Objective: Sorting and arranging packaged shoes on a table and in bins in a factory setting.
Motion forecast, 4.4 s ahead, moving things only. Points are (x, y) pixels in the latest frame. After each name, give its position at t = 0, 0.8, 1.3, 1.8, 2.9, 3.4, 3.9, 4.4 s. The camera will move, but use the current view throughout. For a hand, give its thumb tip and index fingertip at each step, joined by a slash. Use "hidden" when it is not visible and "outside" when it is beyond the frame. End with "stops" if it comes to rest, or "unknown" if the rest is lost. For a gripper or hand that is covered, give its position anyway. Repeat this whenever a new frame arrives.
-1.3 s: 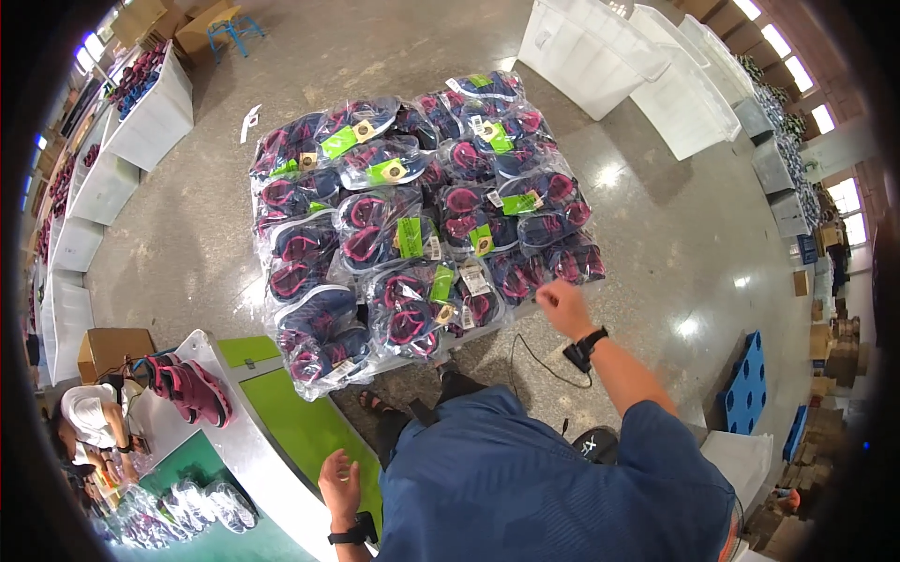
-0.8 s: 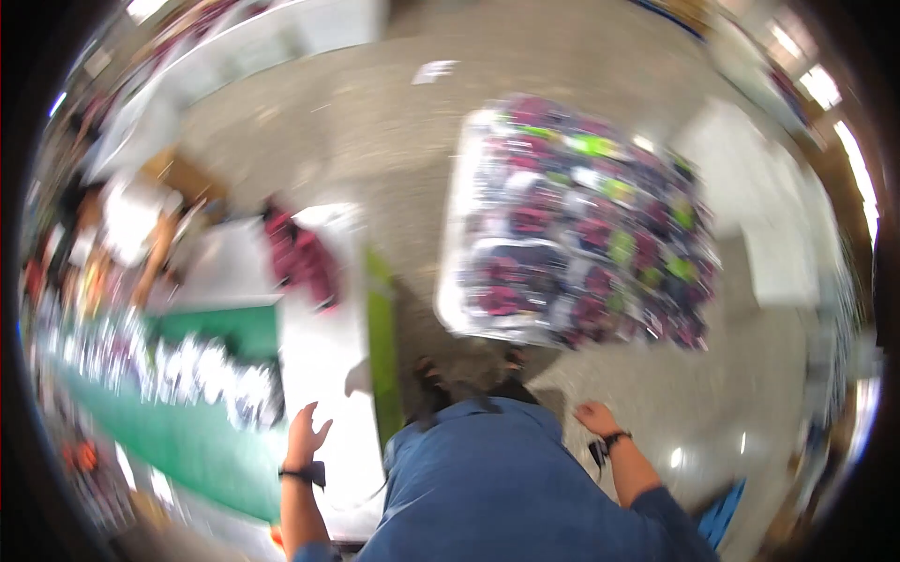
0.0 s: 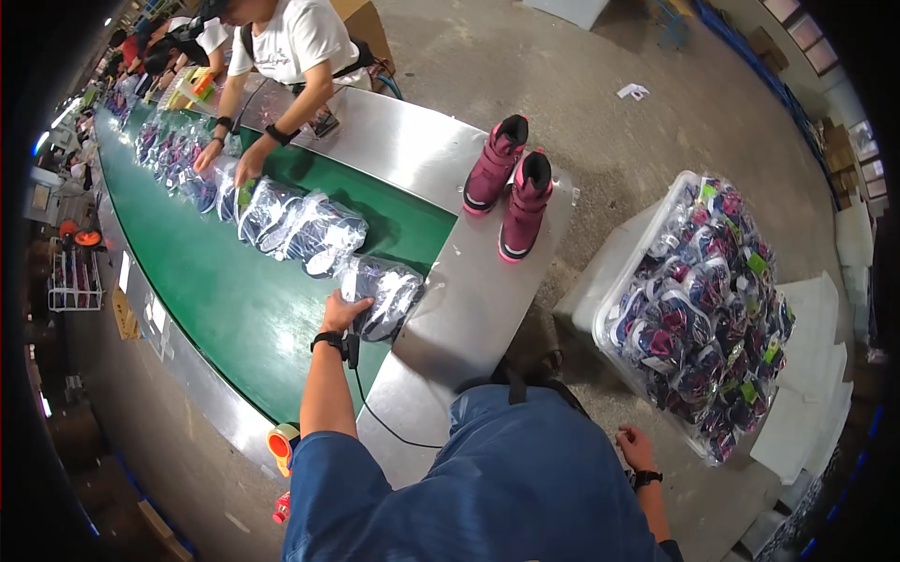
bagged pair of navy and pink shoes: (382, 296) (684, 407) (749, 467) (770, 445) (748, 443) (731, 438) (740, 438) (734, 426)
bagged pair of navy and pink shoes: (749, 402) (749, 402) (749, 402) (749, 402) (749, 402) (750, 396) (758, 397) (762, 384)
left hand: (374, 305)/(353, 298) (617, 386)/(646, 363) (715, 455)/(742, 449) (732, 430)/(740, 419) (688, 442)/(690, 431) (706, 435)/(694, 431) (711, 433)/(711, 429) (705, 423)/(701, 422)
right hand: (619, 436)/(621, 432) (622, 407)/(659, 376) (715, 470)/(734, 459) (744, 461)/(757, 455) (736, 434)/(749, 422) (754, 405)/(750, 399) (762, 403)/(763, 393) (762, 399)/(758, 393)

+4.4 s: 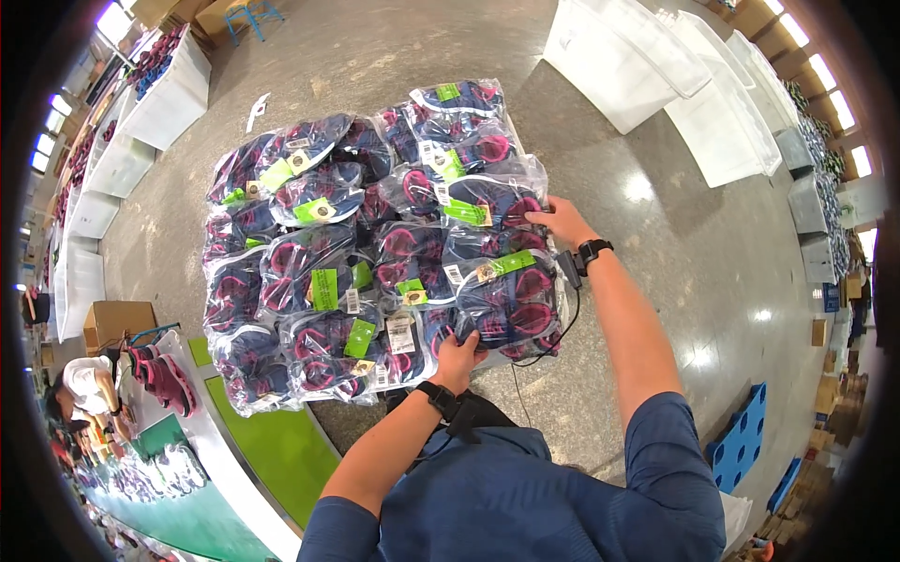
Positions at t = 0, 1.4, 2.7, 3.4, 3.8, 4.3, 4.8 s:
bagged pair of navy and pink shoes: (495, 207) hidden (490, 225) stops
bagged pair of navy and pink shoes: (180, 468) (197, 453) (194, 448) (160, 424) (206, 246) (362, 123) (338, 139)
left hand: (474, 331)/(473, 331) (201, 470)/(197, 474) (201, 474)/(184, 450) (210, 430)/(199, 385) (266, 401)/(249, 378) (280, 453)/(267, 440) (278, 477)/(269, 467)
right hand: (526, 215)/(529, 207) (293, 437)/(292, 417) (224, 455)/(218, 431) (190, 468)/(147, 411) (266, 264)/(242, 190) (372, 157)/(373, 114) (383, 226)/(389, 194)

